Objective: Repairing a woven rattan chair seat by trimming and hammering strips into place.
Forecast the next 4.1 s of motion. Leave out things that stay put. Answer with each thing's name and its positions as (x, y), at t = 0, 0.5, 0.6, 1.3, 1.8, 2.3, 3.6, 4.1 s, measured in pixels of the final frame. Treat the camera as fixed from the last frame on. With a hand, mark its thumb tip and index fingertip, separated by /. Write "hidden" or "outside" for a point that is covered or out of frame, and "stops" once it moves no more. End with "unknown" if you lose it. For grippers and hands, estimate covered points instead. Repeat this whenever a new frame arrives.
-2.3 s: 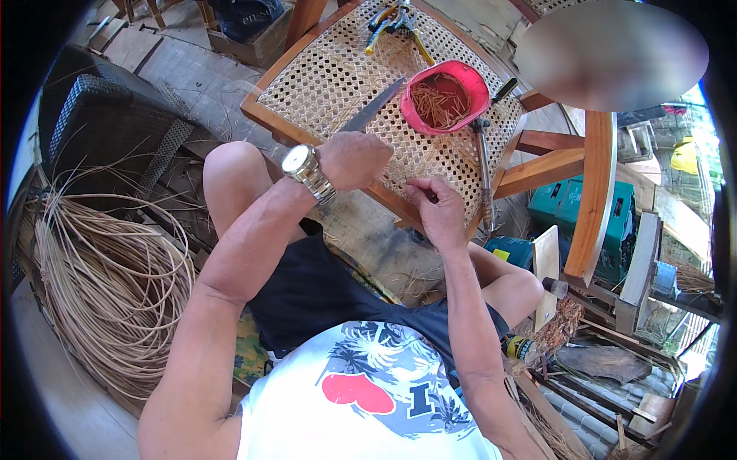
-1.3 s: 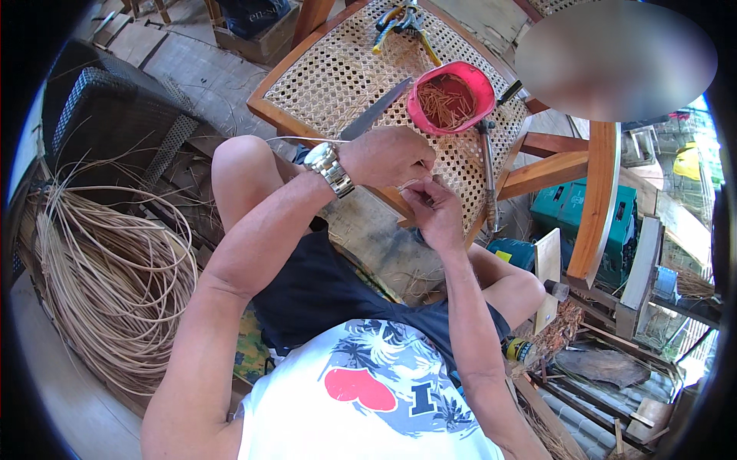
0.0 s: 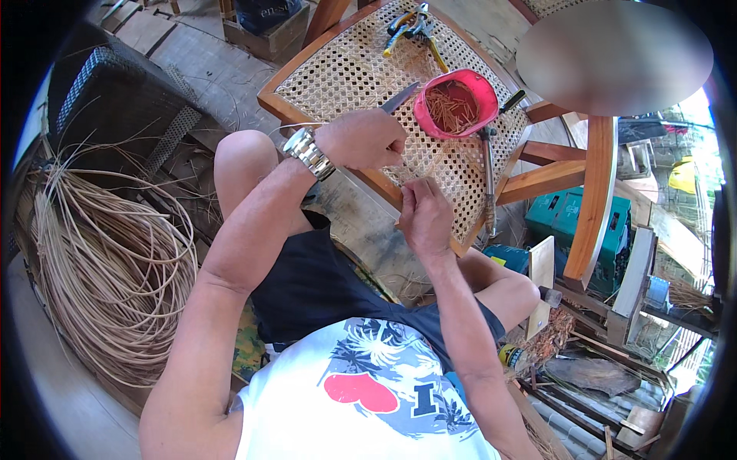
metal-shafted hammer: (488, 178) (488, 178) (488, 178) (488, 178) (490, 175) (447, 229) (436, 222) (432, 223)
thin rattan strip: (309, 124) (294, 120) (292, 119) (292, 120) (302, 123) (307, 125) (299, 124) (295, 126)
left hand: (396, 161)/(386, 153) (364, 164)/(360, 159) (365, 163)/(361, 157) (371, 168)/(367, 160) (381, 173)/(365, 163) stops
right hand: (408, 190)/(410, 188) (404, 192)/(408, 183) (403, 189)/(408, 184) (405, 197)/(404, 186) (481, 190)/(495, 184) (446, 259)/(458, 228) (432, 255)/(440, 226) (432, 254)/(438, 225)

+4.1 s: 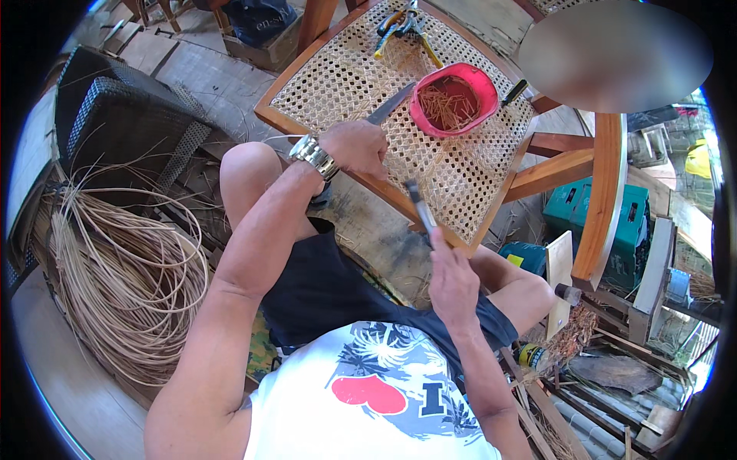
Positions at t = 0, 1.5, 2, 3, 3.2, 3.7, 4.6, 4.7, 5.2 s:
metal-shafted hammer: (430, 225) hidden (495, 163) stops
small wooden peg: hidden hidden hidden (443, 143) (445, 143) (446, 150) (424, 157) (425, 156) (421, 137)
left hand: (380, 176)/(369, 163) (378, 95)/(365, 83) (383, 93)/(368, 85) (437, 164)/(446, 135) (439, 161)/(449, 133) (437, 164)/(449, 137) (419, 166)/(423, 152) (418, 160)/(419, 151) (414, 144)/(418, 137)
right hand: (436, 256)/(440, 226) (442, 114)/(451, 107) (458, 99)/(455, 93) (445, 143)/(441, 137) (465, 139)/(450, 137) (455, 149)/(447, 144) (430, 158)/(429, 161) (425, 156)/(425, 161) (425, 144)/(423, 137)

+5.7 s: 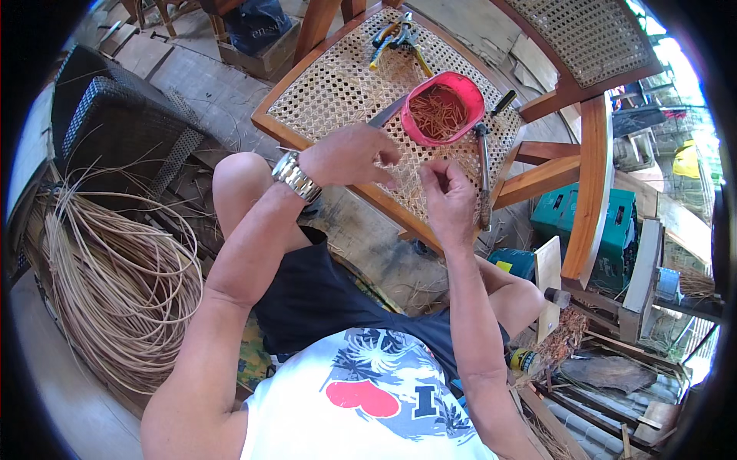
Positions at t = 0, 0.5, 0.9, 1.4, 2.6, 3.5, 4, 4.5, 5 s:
metal-shafted hammer: (485, 172) (485, 172) (485, 172) (485, 172) (485, 172) (485, 172) (492, 173) (422, 229) (416, 227)
thin rattan strip: (288, 149) (308, 151) (308, 149) (307, 148) (288, 148) (284, 141) stops
left hand: (396, 176)/(395, 162) (401, 178)/(395, 174) (406, 174)/(398, 170) (402, 170)/(392, 165) (391, 172)/(385, 169) (367, 179)/(358, 172) (374, 180)/(364, 171) stops
right hand: (422, 171)/(423, 168) (404, 200)/(404, 195) (399, 196)/(401, 191) (397, 196)/(398, 190) (395, 197)/(394, 189) (422, 191)/(432, 176) (483, 180)/(486, 182) (417, 243)/(424, 211) (414, 240)/(418, 207)

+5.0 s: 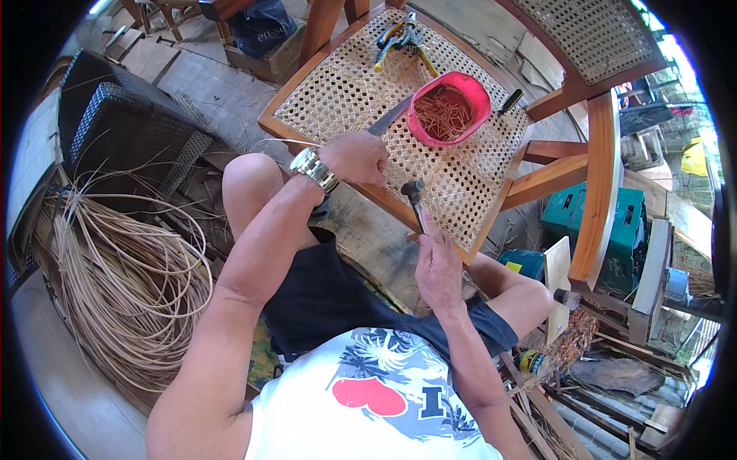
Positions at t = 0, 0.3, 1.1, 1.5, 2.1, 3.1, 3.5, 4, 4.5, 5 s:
metal-shafted hammer: (423, 228) (418, 227) (441, 227) (500, 171) (499, 152) (495, 157) stops
thin rattan strip: (295, 141) (296, 142) (298, 142) (302, 157) stops
flat steel blade: (388, 120) (388, 120) (388, 120) (388, 120) (388, 120) (388, 120) (388, 120) (388, 120) (388, 120) (373, 108)
left hand: (380, 183)/(373, 173) (380, 183)/(374, 172) (384, 182)/(375, 166) (395, 186)/(392, 134) (384, 227)/(396, 197) (417, 252)/(431, 218) (410, 259)/(421, 217) (433, 256)/(432, 214) (409, 210)/(393, 188) (350, 128)/(334, 127)
right hand: (421, 241)/(426, 208) (420, 240)/(424, 207) (438, 236)/(447, 209) (497, 171)/(507, 151) (486, 181)/(496, 159) (494, 201)/(509, 180) (501, 206)/(514, 188) (496, 192)/(508, 175) (481, 177)/(491, 158) (474, 180)/(481, 159)

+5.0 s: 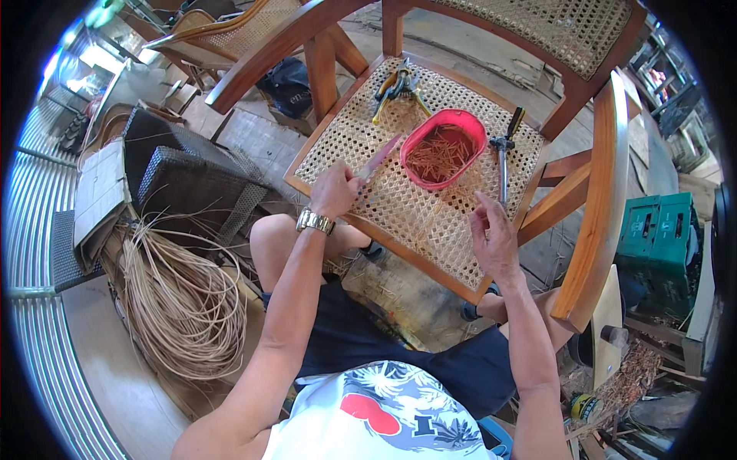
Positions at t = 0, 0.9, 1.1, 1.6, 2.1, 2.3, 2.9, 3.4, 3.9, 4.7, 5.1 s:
thin rattan strip: (366, 222) hidden hidden hidden hidden hidden hidden (338, 209) (341, 213) (323, 243) (321, 236)
flat steel blade: (378, 159) (349, 138) (345, 136) (341, 129) (340, 139) (339, 134) (358, 146) (368, 148) stops
small dark knife: hidden outside outside outside outside outside outside (511, 341) (424, 239) (411, 238) (407, 234)
left hand: (363, 179)/(350, 180) (336, 153)/(321, 148) (337, 145)/(323, 142) (329, 137)/(320, 138) (318, 149)/(311, 149) (325, 145)/(314, 143) (338, 168)/(330, 160) (374, 227)/(369, 221) (383, 238)/(380, 227) (379, 252)/(380, 246) (372, 246)/(374, 245)
right hand: (476, 216)/(479, 193) outside outside outside (426, 458)/outside (421, 459)/outside outside (518, 356)/(518, 338) (442, 251)/(432, 235) (432, 249)/(419, 237) (431, 246)/(419, 234)

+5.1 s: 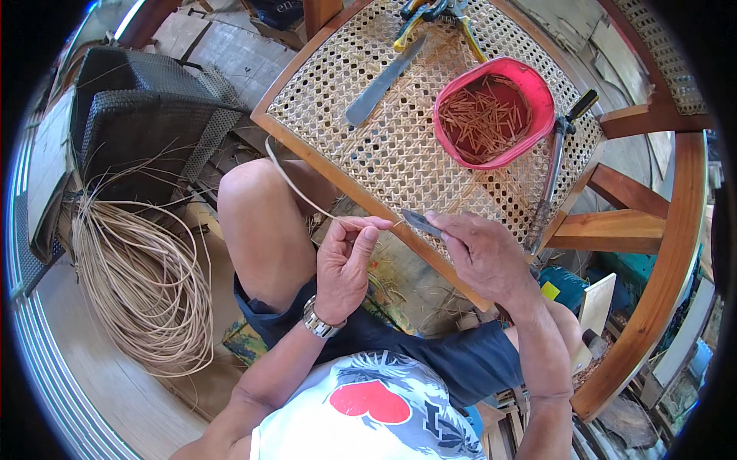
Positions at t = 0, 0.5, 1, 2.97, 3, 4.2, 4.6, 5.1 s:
thin rattan strip: (302, 195) (307, 175) (307, 174) (321, 190) (321, 191) (317, 192) (347, 211) (381, 234)
small dark knife: (425, 224) (426, 224) (426, 224) (420, 223) (420, 223) (500, 264) (498, 319) (487, 436)
left hand: (372, 230)/(375, 226) (371, 230)/(373, 227) (370, 230)/(372, 227) (373, 228)/(377, 231) (374, 228)/(377, 231) (358, 224)/(349, 217) (392, 208)/(363, 201) (421, 243)/(399, 224)
right hand: (449, 237)/(436, 217) (449, 232)/(433, 215) (448, 233)/(434, 215) (452, 244)/(431, 215) (450, 243)/(430, 214) (491, 277)/(501, 249) (488, 328)/(496, 308) (525, 411)/(520, 400)

